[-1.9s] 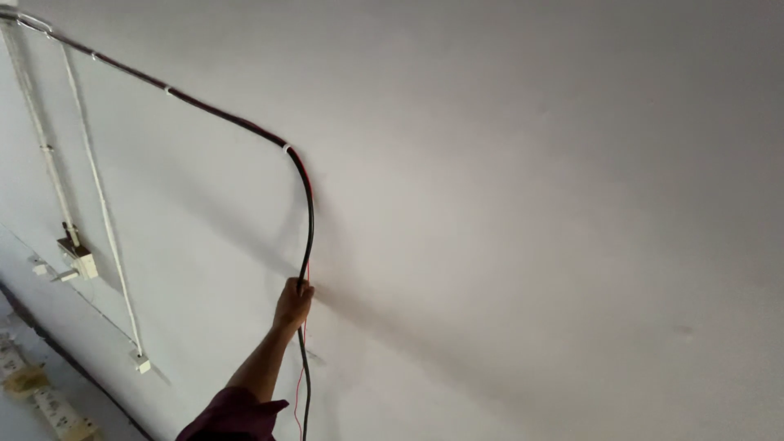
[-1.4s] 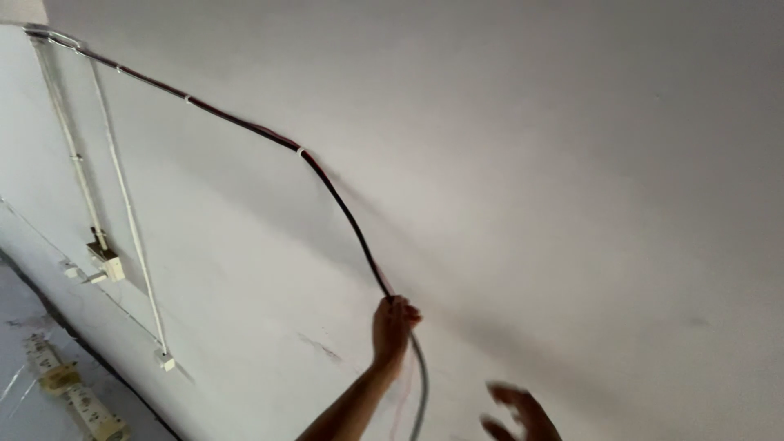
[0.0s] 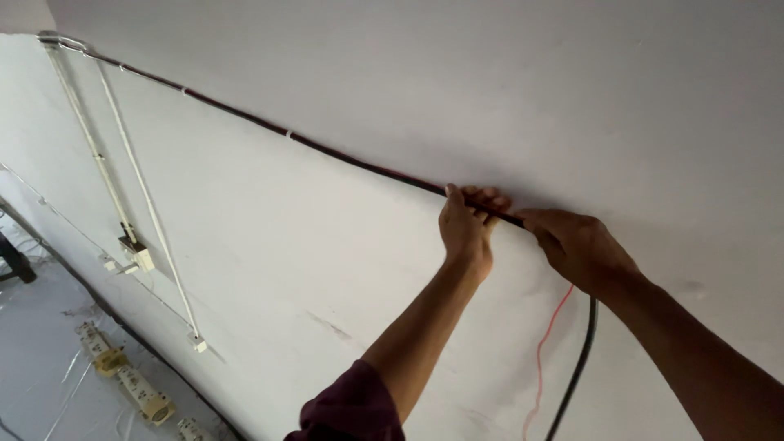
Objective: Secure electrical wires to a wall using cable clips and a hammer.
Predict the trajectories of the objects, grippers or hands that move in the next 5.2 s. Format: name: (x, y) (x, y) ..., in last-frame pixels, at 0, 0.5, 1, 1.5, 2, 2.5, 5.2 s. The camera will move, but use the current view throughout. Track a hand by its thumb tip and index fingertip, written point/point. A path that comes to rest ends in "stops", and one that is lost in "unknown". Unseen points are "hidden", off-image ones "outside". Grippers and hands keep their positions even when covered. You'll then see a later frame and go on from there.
black cable with thin red wire: (439, 191) (434, 201) (437, 197) (429, 203) (424, 201) (419, 207) (447, 199)
left hand: (445, 187)/(472, 195) (451, 192)/(481, 214) (410, 185)/(414, 208) (277, 154)/(274, 136) (276, 143)/(273, 137) (272, 145)/(266, 132) unknown
right hand: (527, 231)/(520, 219) (529, 245)/(507, 220) (519, 245)/(521, 230) (519, 250)/(521, 233) (519, 256)/(521, 234) (521, 268)/(524, 247) (538, 260)/(558, 252)

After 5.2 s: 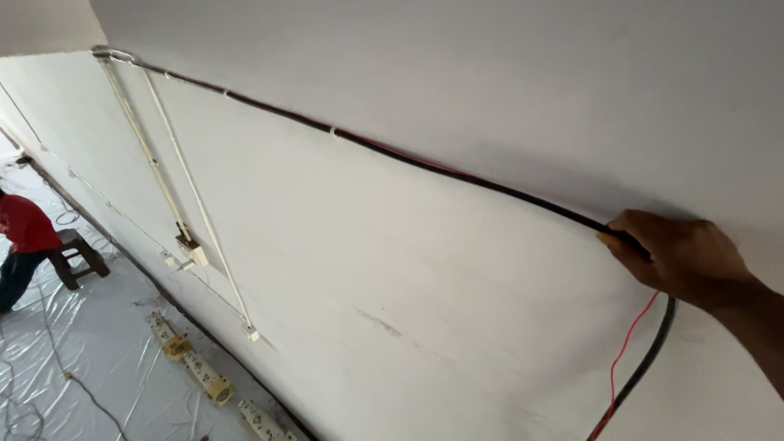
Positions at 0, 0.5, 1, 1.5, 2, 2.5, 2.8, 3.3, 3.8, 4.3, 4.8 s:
black cable with thin red wire: (490, 185) (490, 183) (496, 190) (505, 184) (512, 191) (510, 194) (513, 193) (514, 192) (508, 193) (504, 198) (506, 205)
white cable clip: hidden hidden outside (487, 195) (493, 195) (491, 187) (493, 183) (489, 183) (486, 182) (481, 188) (486, 194)
right hand: (598, 246)/(621, 237) (597, 238)/(621, 227) (596, 241)/(624, 237) (604, 230)/(620, 229) (603, 237)/(622, 239) (607, 244)/(619, 243) (601, 245)/(614, 244) (597, 245)/(614, 247) (592, 249)/(613, 250) stops

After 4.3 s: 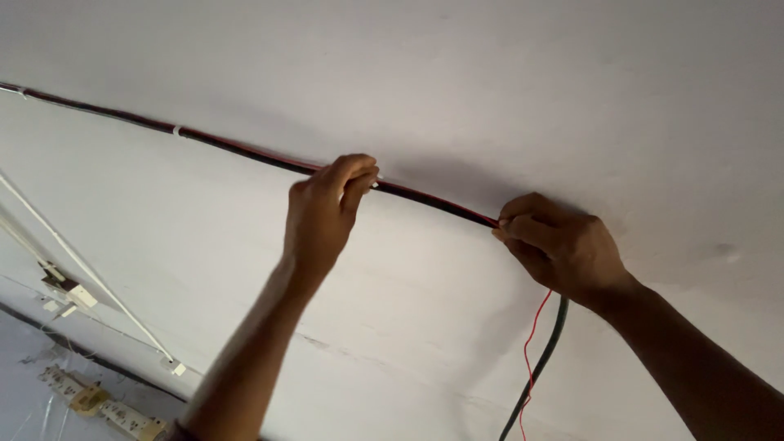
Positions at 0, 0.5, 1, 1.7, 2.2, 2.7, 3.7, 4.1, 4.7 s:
black cable with thin red wire: (402, 191) (405, 199) (401, 198) (405, 196) (404, 197) (405, 201) (412, 202) (413, 201) (419, 200)
white cable clip: (376, 183) (383, 189) (378, 194) (385, 191) (382, 189) (382, 190) (387, 193) (387, 188) (399, 193)
left hand: (372, 171)/(368, 157) (396, 173)/(395, 168) (375, 204)/(373, 191) (381, 206)/(383, 197) (384, 205)/(384, 201) (384, 205)/(385, 201) (392, 202)/(391, 207) (394, 203)/(393, 202) (406, 197)/(403, 201)
right hand: (499, 236)/(513, 236) (501, 236)/(517, 238) (504, 230)/(518, 230) (505, 225)/(522, 230) (505, 228)/(522, 234) (507, 238)/(522, 244) (524, 212)/(546, 245) (519, 215)/(544, 244) (515, 223)/(521, 230)

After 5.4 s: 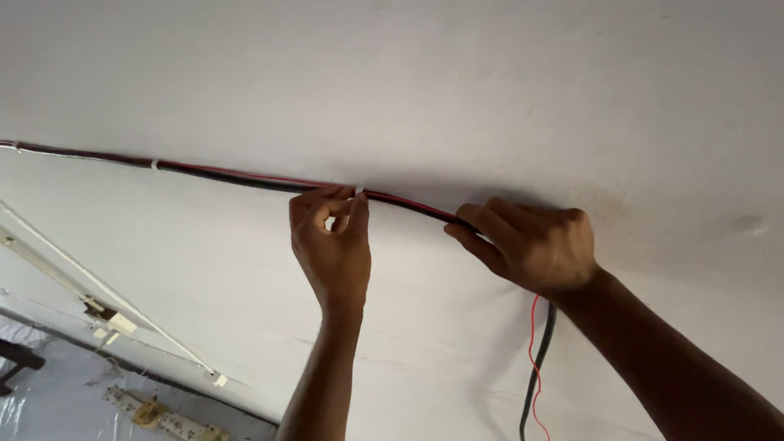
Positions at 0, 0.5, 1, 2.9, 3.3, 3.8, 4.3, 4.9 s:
black cable with thin red wire: (383, 197) (388, 193) (395, 199) (410, 172) (403, 180) (381, 192) (381, 190) (388, 195)
white cable clip: (359, 191) (366, 182) (374, 201) (360, 185) (364, 185) (363, 185) (364, 183) (373, 189)
left hand: (361, 197)/(359, 213) (364, 190)/(361, 206) (370, 202)/(359, 192) (368, 193)/(358, 194) (372, 192)/(362, 194) (374, 194)/(361, 196) (373, 192)/(361, 191) (380, 191)/(364, 192)
right hand: (454, 226)/(473, 220) (454, 233)/(473, 222) (491, 225)/(526, 231) (549, 201)/(555, 180) (506, 245)/(485, 219) unknown

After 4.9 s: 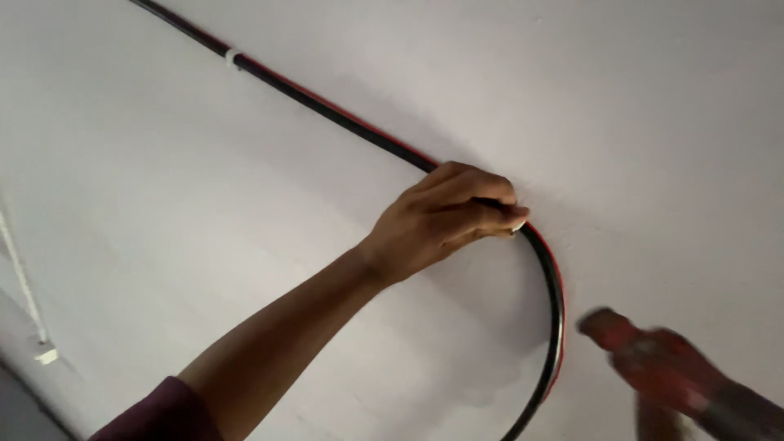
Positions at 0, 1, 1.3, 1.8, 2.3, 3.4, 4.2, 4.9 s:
black cable with thin red wire: (535, 239) (541, 248) (547, 250) (543, 248) (544, 244) (541, 247) (550, 250) (554, 253)
white cable clip: (519, 224) (524, 229) (530, 231) (530, 229) (530, 227) (527, 231) (547, 226) (547, 226)
red-headed hammer: (680, 380) (521, 369) (488, 404) (529, 326) (509, 430) (515, 357) (524, 339) (553, 345)
left hand: (519, 230)/(513, 223) (513, 245)/(505, 225) (518, 244)/(511, 226) (517, 243)/(509, 228) (517, 241)/(507, 226) (517, 242)/(508, 229) (496, 211)/(519, 163) (497, 215)/(517, 177)
right hand: (598, 329)/(627, 334) outside outside/(616, 424) (591, 425)/(620, 391) (614, 418)/(626, 401) outside/(604, 422) outside/(616, 428) outside/(631, 439)

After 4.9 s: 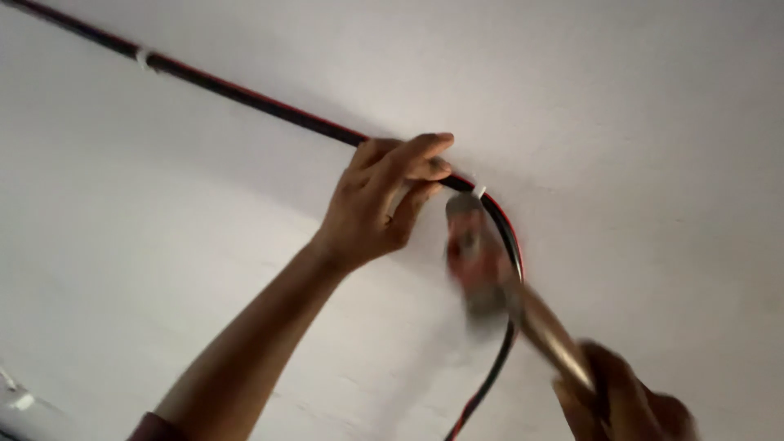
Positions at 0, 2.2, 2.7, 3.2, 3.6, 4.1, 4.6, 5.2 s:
black cable with thin red wire: (494, 207) (469, 181) (382, 184) (347, 171) (334, 171) (331, 174) (311, 176) (313, 183)
left hand: (436, 179)/(445, 136) (447, 197)/(450, 175) (407, 305)/(409, 306) (442, 260)/(451, 270) (444, 209)/(456, 215) (447, 195)/(470, 215) (452, 243)/(444, 212) (523, 278)/(533, 259)

